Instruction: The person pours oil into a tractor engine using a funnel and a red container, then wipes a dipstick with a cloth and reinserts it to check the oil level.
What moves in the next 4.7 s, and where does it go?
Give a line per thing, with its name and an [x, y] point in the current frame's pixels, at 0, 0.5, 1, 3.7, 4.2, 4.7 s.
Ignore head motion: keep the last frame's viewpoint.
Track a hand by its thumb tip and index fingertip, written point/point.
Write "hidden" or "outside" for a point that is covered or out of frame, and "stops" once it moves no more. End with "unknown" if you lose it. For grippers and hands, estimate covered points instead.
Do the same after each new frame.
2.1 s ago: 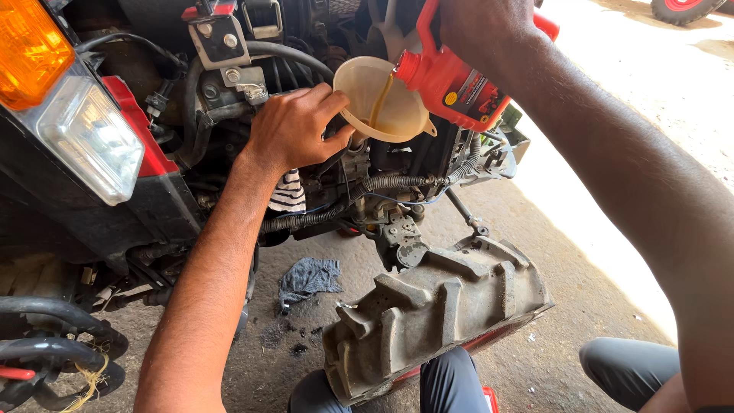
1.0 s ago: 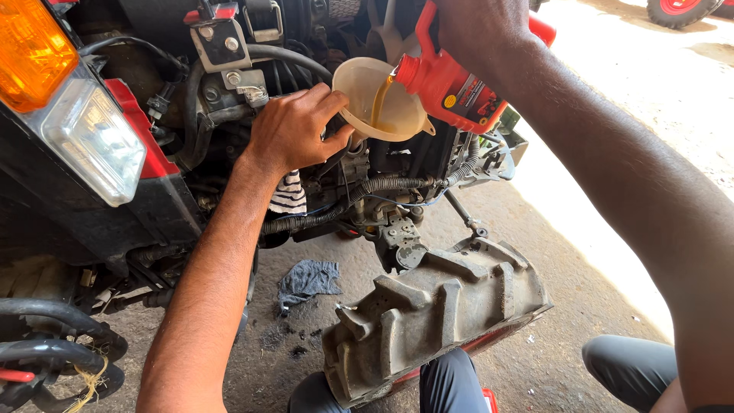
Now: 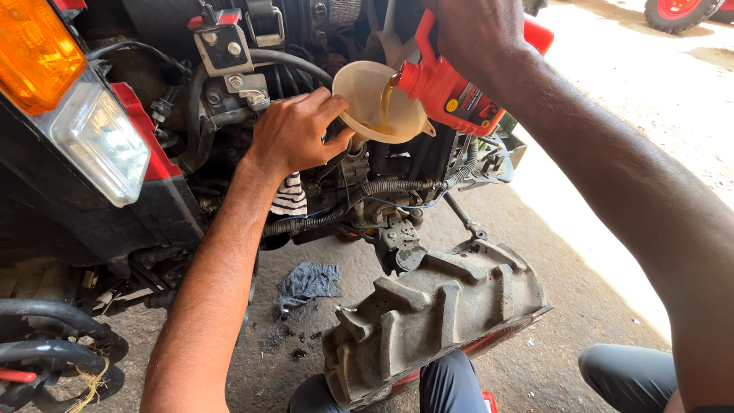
red oil container: [464, 88] [465, 89] [467, 89] [478, 69] [478, 64] [478, 59]
right hand: [442, 29]/[437, 11] [439, 28]/[432, 11] [440, 31]/[432, 9] [434, 18]/outside unknown

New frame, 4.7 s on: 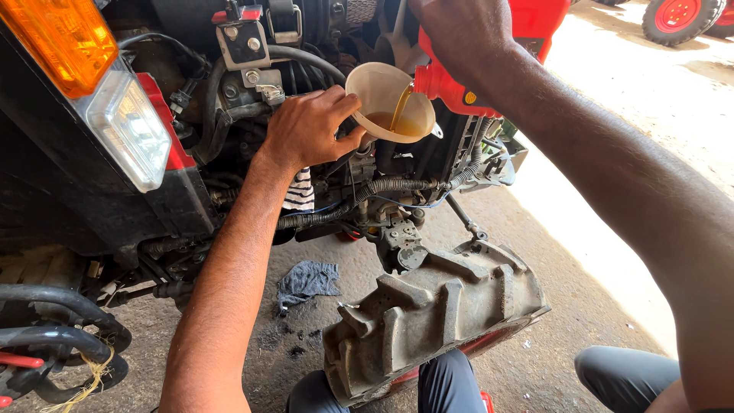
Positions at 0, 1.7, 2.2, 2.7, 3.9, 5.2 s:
red oil container: [489, 63] hidden [489, 46] [485, 34] [450, 27] [402, 51]
cream plastic funnel: [391, 102] [389, 104] [389, 105] [389, 105] [389, 115] [382, 127]

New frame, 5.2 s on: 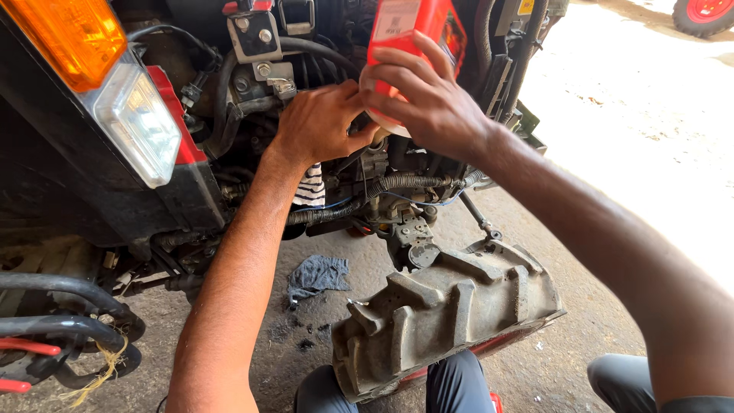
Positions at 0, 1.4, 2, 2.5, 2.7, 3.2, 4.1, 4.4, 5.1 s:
red oil container: [415, 44] [445, 65] [456, 65] [458, 66] [460, 65] [458, 64] [450, 41] [456, 37] [444, 41]
cream plastic funnel: [392, 122] [401, 107] [398, 103] [398, 102] [399, 101] [398, 101] [405, 101] stops
right hand: [385, 111]/[368, 101] [458, 122]/[449, 115] [460, 124]/[450, 114] [462, 125]/[453, 114] [463, 125]/[454, 113] [462, 124]/[452, 113] [472, 93]/[461, 89] [478, 93]/[466, 92] [469, 84]/[462, 86]

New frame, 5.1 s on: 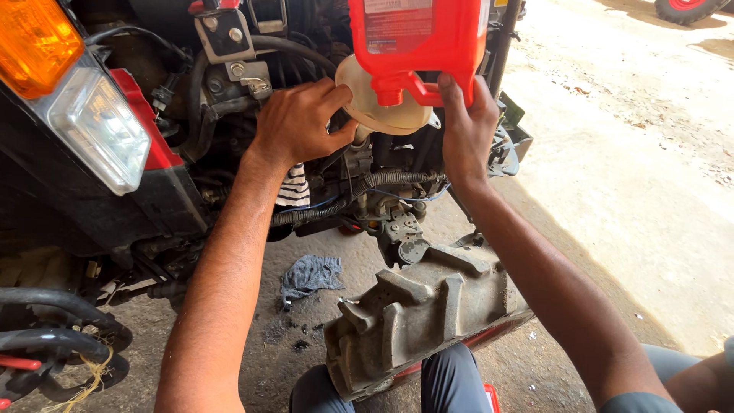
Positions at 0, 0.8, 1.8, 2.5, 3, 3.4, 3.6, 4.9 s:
red oil container: [417, 34] [405, 35] [439, 38] [456, 53] [449, 64] [451, 87] [455, 86] [449, 25]
cream plastic funnel: [383, 99] [383, 98] [388, 94] [402, 115] [406, 131] [406, 144] [406, 148] [390, 88]
white cloth with dark stripes: [292, 188] [296, 186] [297, 184] [304, 188] [303, 200] [303, 217] [302, 218] [308, 205]
left hand: [353, 119]/[346, 100] [357, 120]/[346, 101] [355, 118]/[351, 97] [363, 129]/[370, 96] [369, 139]/[378, 101] [369, 152]/[386, 118] [366, 156]/[385, 123] [371, 121]/[356, 95]
right hand: [445, 77]/[440, 79] [430, 70]/[434, 73] [456, 88]/[454, 85] [470, 112]/[464, 104] [467, 121]/[458, 119] [463, 142]/[454, 142] [465, 142]/[455, 143] [461, 47]/[459, 44]

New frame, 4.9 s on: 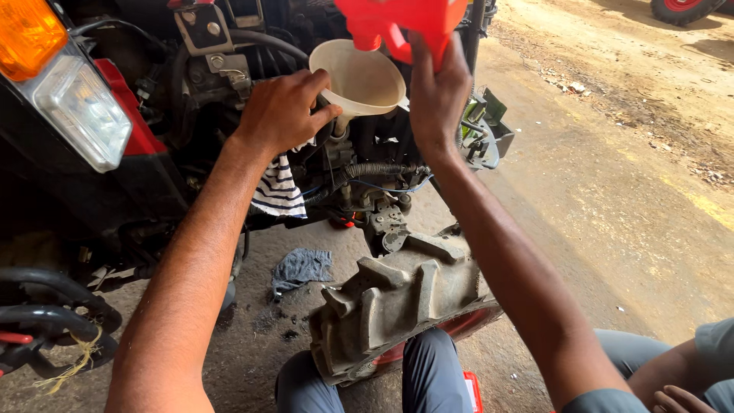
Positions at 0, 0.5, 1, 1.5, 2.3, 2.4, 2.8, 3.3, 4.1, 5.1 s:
red oil container: [404, 17] [395, 24] [395, 26] [423, 30] [564, 315] [548, 346] [496, 370] [500, 336] hidden hidden
cream plastic funnel: [357, 78] [355, 79] [353, 80] [355, 86] [363, 105] [366, 112] [364, 121] [365, 123] [349, 116] [349, 116]
white cloth with dark stripes: [279, 189] [274, 189] [272, 192] [271, 196] [276, 208] [277, 209] [274, 223] [269, 251] [374, 349] [346, 390]
left hand: [339, 110]/[324, 84] [336, 112]/[321, 86] [336, 114]/[321, 88] [333, 120]/[320, 98] [336, 131]/[331, 109] [333, 131]/[332, 112] [327, 146]/[339, 121] [336, 173]/[344, 143] outside outside
right hand: [414, 37]/[415, 36] [405, 62]/[407, 59] [408, 73]/[409, 76] [424, 79]/[413, 88] [561, 326]/[543, 334] [546, 347]/[529, 355] [518, 357]/[503, 361] [506, 335]/[493, 338] [377, 308]/[361, 321] [345, 349]/[330, 360]

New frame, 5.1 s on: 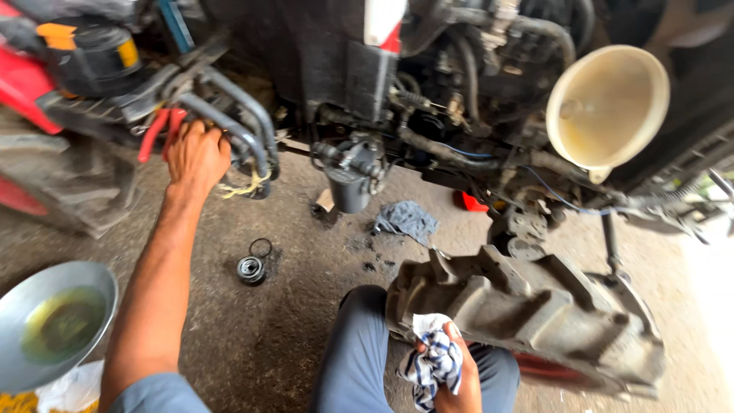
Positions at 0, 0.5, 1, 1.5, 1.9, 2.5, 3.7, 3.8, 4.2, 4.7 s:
white cloth with dark stripes: [434, 358] [424, 346] [411, 294] [405, 323] [504, 276] [427, 359] [405, 359] [416, 360] [362, 218] [351, 183]
dipstick with yellow loop handle: hidden [230, 170] [400, 303] [407, 293] [391, 270] [347, 226] [413, 212] [427, 209] [527, 183] [508, 171]
left hand: [218, 137]/[207, 128] [232, 181]/[218, 183] [388, 298]/[378, 291] [402, 235]/[406, 234] [369, 197]/[371, 193] [279, 143]/[289, 144] [395, 314]/[398, 302] [408, 322]/[410, 303] [380, 168]/[380, 148] [405, 148]/[399, 126]
right hand: [452, 324]/[432, 323] [441, 323]/[422, 319] [392, 323]/[406, 284] [396, 319]/[394, 307] [512, 272]/[500, 249] [422, 325]/[415, 327] [407, 300]/[416, 278] [421, 292]/[428, 270] [563, 282]/[569, 262] [591, 237]/[595, 222]

